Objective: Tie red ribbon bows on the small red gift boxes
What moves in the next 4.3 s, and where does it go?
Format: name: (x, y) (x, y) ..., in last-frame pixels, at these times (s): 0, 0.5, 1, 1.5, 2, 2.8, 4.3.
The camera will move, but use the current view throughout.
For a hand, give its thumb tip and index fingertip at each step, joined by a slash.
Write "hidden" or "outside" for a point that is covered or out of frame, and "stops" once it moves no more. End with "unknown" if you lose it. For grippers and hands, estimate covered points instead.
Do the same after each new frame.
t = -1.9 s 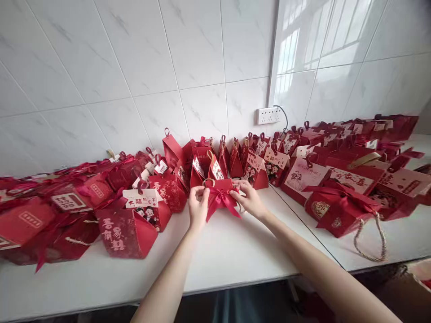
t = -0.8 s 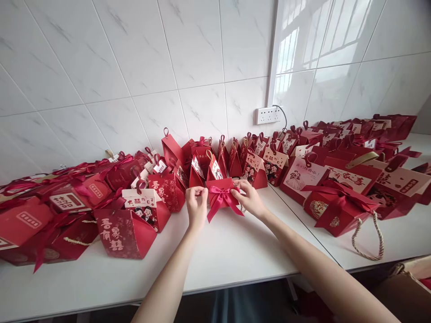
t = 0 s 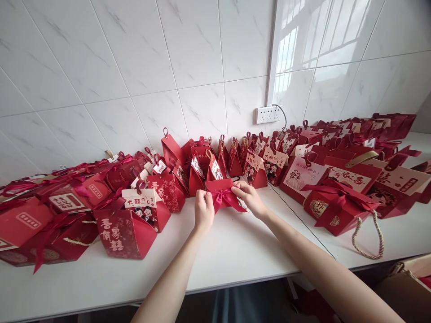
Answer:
small red gift box with ribbon bow and gold emblem: (221, 195) (221, 194) (223, 195) (226, 192) (224, 192) (225, 190) (232, 183)
left hand: (209, 192)/(208, 199) (209, 192)/(208, 200) (208, 192)/(207, 198) (210, 194)/(209, 198) (231, 208)/(230, 209) (230, 206)/(227, 207) (200, 191)/(201, 193)
right hand: (231, 186)/(236, 194) (231, 186)/(238, 192) (227, 216)/(229, 176) (228, 210)/(233, 177) (225, 216)/(234, 178) (226, 214)/(236, 176) (254, 177)/(240, 175)

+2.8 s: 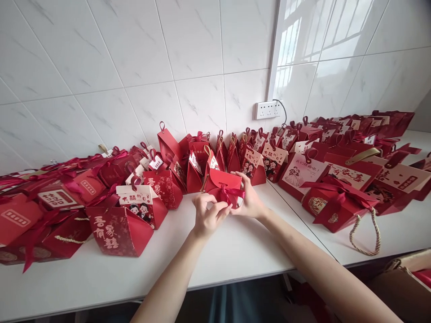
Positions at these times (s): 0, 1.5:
small red gift box with ribbon bow and gold emblem: (224, 188) (230, 180)
left hand: (228, 204)/(225, 205) (197, 188)/(199, 191)
right hand: (224, 212)/(234, 173) (253, 174)/(238, 172)

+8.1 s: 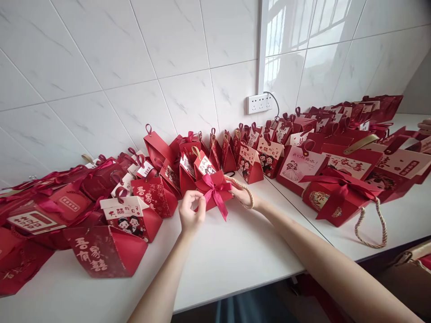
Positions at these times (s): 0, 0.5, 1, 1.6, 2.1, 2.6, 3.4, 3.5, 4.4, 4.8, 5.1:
small red gift box with ribbon bow and rope handles: (215, 190) (213, 195) (215, 194) (214, 193) (213, 198) (215, 258) (224, 264) (230, 273) (229, 276) (232, 275) (234, 280)
left hand: (203, 197)/(201, 197) (198, 192)/(196, 192) (200, 192)/(198, 181) (202, 194)/(198, 181) (158, 193)/(158, 191) unknown
right hand: (225, 186)/(218, 180) (221, 196)/(237, 207) (221, 211)/(234, 215) (216, 204)/(224, 212) (265, 166)/(281, 179) (294, 179)/(318, 191) (241, 247)/(260, 250) (244, 242)/(262, 244) (246, 250)/(266, 254) (253, 247)/(271, 247) (255, 247)/(271, 254)

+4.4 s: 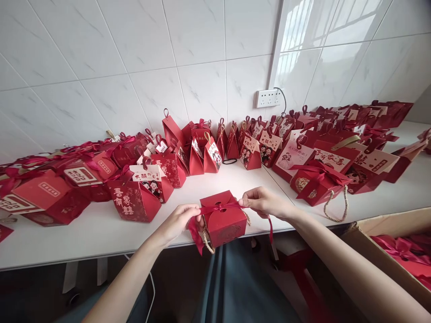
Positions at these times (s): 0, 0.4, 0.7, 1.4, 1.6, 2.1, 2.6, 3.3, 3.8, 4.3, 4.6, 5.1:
left hand: (202, 210)/(197, 222) (202, 213)/(195, 225) (206, 208)/(201, 221) (204, 206)/(202, 217) (209, 206)/(206, 217) (221, 194)/(225, 197) (216, 199)/(217, 202) (216, 204)/(215, 204) (219, 200)/(218, 204) (218, 197)/(215, 202) stops
right hand: (236, 202)/(250, 209) (242, 202)/(255, 207) (242, 197)/(253, 206) (220, 199)/(214, 202) (222, 201)/(217, 200) (223, 203)/(219, 209) (219, 200)/(219, 203) (222, 201)/(222, 202) (222, 200)/(224, 202) (220, 199)/(222, 201) (222, 199)/(222, 201) (232, 201)/(225, 203)

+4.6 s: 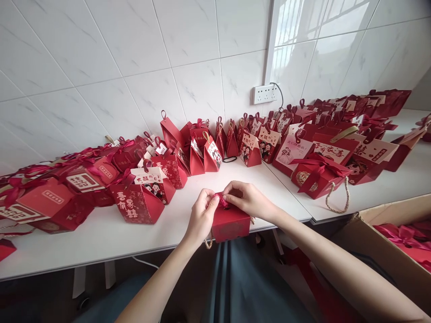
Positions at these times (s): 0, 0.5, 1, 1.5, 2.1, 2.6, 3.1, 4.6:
left hand: (219, 195)/(215, 202) (217, 195)/(214, 199) (217, 195)/(213, 199) (215, 201)/(211, 207) (210, 207)/(207, 213) (214, 204)/(204, 216) (211, 202)/(202, 217) (222, 202)/(225, 200)
right hand: (224, 197)/(224, 199) (234, 199)/(227, 201) (230, 201)/(228, 207) (243, 200)/(236, 205) (245, 203)/(248, 207) (233, 197)/(249, 210) (235, 201)/(236, 209) (235, 178)/(238, 187)

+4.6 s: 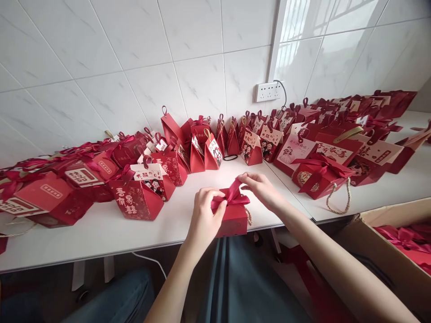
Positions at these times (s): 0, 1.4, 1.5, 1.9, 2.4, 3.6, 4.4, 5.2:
small red gift box with ribbon bow and rope handles: (230, 212) (210, 210) (211, 210) (212, 209) (210, 215) (231, 209) (234, 223) (319, 191)
left hand: (222, 200)/(225, 198) (213, 228)/(187, 213) (220, 225)/(186, 209) (208, 223)/(193, 197) (192, 197)/(194, 199) (191, 224)/(193, 223) (250, 253)/(259, 256) (242, 210)/(242, 208)
right hand: (236, 176)/(238, 185) (234, 223)/(231, 215) (238, 209)/(234, 203) (238, 217)/(232, 208) (215, 237)/(222, 186) (247, 217)/(240, 188) (243, 238)/(258, 199) (354, 201)/(333, 172)

